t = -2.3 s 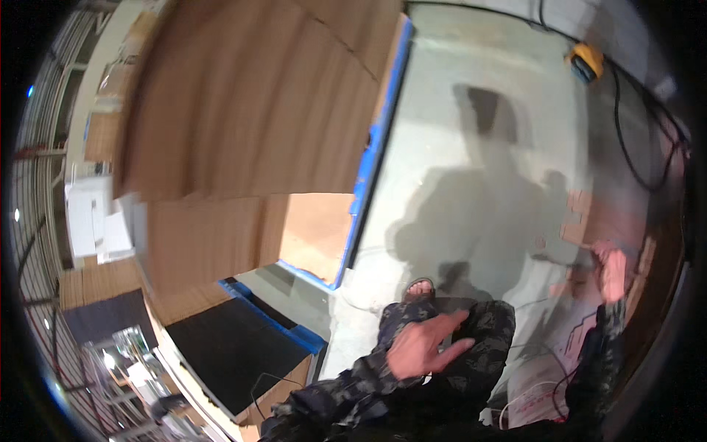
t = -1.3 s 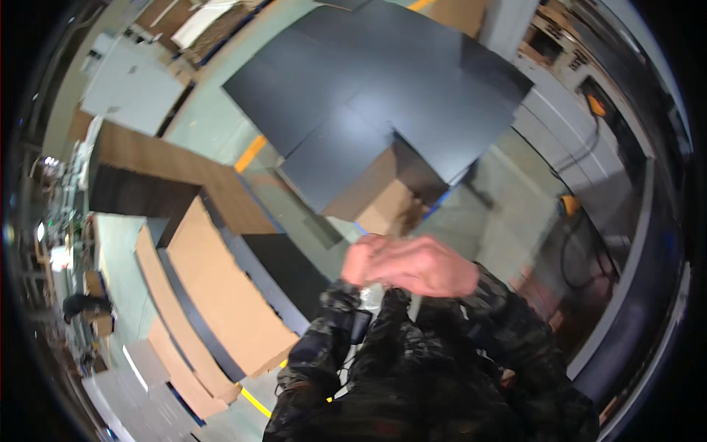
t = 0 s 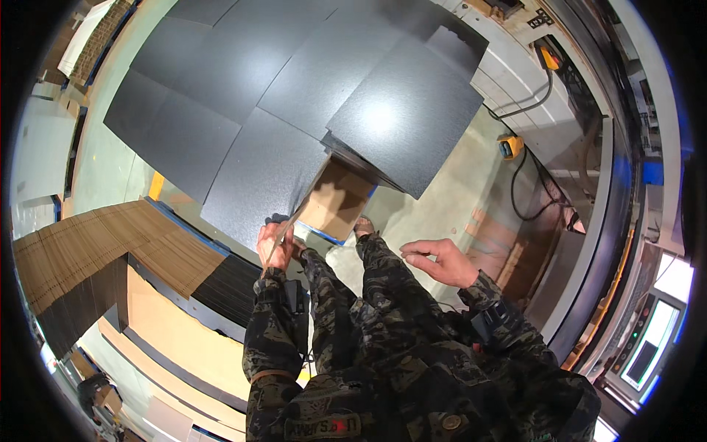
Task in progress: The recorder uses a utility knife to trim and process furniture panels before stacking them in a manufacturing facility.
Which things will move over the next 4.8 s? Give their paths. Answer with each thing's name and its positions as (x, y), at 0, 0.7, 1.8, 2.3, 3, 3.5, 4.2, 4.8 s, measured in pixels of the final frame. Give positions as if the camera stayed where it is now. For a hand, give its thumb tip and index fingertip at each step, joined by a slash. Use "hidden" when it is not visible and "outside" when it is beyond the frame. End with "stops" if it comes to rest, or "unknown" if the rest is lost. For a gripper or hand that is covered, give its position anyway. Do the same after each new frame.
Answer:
right hand: (411, 259)/(404, 250) (409, 260)/(403, 251) (327, 252)/(323, 241) (277, 266)/(279, 252) (167, 271)/(169, 260) (112, 330)/(110, 321) (145, 307)/(146, 292) (53, 317)/(49, 296)

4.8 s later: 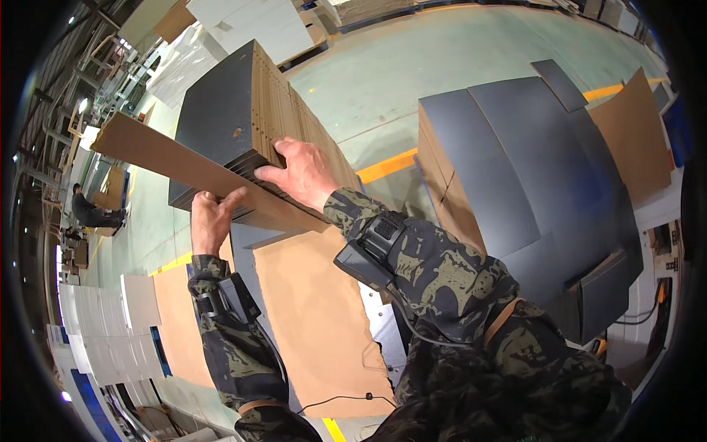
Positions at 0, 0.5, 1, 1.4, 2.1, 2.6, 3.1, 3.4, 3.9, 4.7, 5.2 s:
long narrow brown board strip: (212, 179) (202, 193) (205, 200) (198, 232) (375, 278) (416, 262) (404, 252) stops
bundle of dark grey drilled panels: (219, 113) (219, 113) (219, 113) (220, 121) (229, 132) (212, 144) (230, 149) (232, 168) (175, 280) (251, 236) (252, 236)
left hand: (241, 193)/(238, 191) (238, 198)/(232, 201) (239, 203)/(234, 204) (228, 227)/(222, 233) (386, 274)/(388, 277) (408, 272)/(399, 247) (218, 244)/(255, 228) (219, 230)/(225, 220) (201, 354)/(204, 335) (263, 265)/(263, 262) (265, 245)/(271, 240)
right hand: (262, 173)/(279, 150) (260, 174)/(284, 171) (264, 162)/(287, 168) (244, 133)/(269, 148) (249, 123)/(263, 140) (231, 128)/(248, 143) (266, 160)/(286, 173) (271, 214)/(282, 211) (227, 336)/(227, 301) (393, 269)/(397, 271) (442, 271)/(447, 270)

